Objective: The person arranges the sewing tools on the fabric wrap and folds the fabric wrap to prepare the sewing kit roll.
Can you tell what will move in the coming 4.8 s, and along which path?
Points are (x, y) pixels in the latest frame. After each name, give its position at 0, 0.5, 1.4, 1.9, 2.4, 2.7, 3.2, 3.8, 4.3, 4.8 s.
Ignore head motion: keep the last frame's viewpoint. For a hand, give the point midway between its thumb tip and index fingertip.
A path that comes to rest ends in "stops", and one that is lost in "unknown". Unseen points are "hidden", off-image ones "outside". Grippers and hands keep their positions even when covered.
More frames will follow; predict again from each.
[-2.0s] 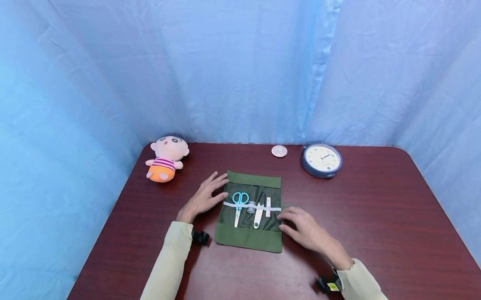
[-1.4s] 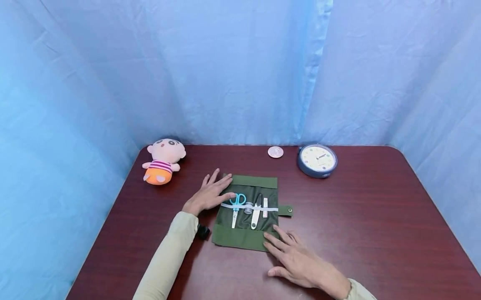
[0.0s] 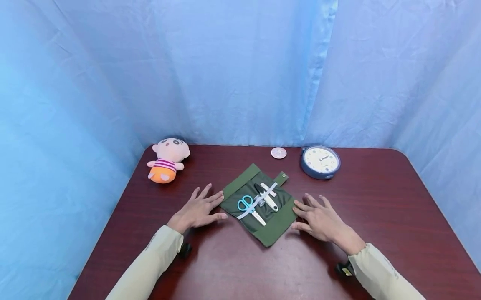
left hand: (229, 205) (231, 222) (235, 226) (229, 223) (228, 219) (227, 215) (228, 215) (235, 215) stops
right hand: (295, 215) (290, 194) (284, 184) (291, 222) (296, 219) (294, 212) stops

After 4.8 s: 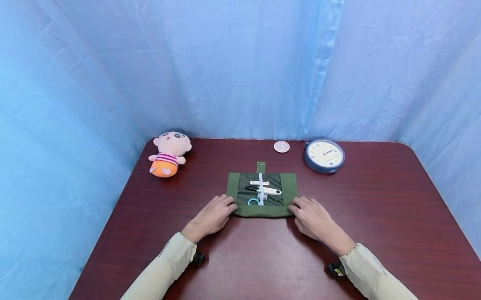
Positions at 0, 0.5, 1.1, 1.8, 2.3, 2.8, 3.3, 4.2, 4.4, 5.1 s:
left hand: (236, 211) (235, 209) (234, 211) (234, 198) (235, 193) (234, 195) (234, 196) (235, 191) (237, 186) (262, 202)
right hand: (296, 211) (296, 210) (299, 206) (298, 194) (296, 190) (295, 189) (295, 189) (278, 203) (277, 207) (277, 209)

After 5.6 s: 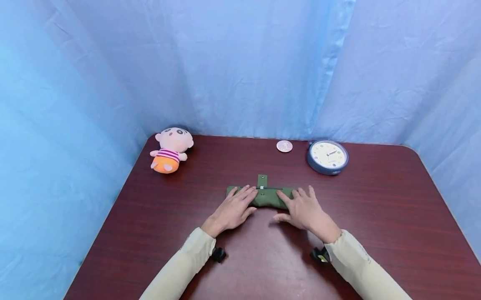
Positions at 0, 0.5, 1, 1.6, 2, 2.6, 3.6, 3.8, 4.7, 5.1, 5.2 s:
right hand: (279, 203) (272, 183) (268, 178) (266, 183) (266, 188) (266, 191) (264, 200) stops

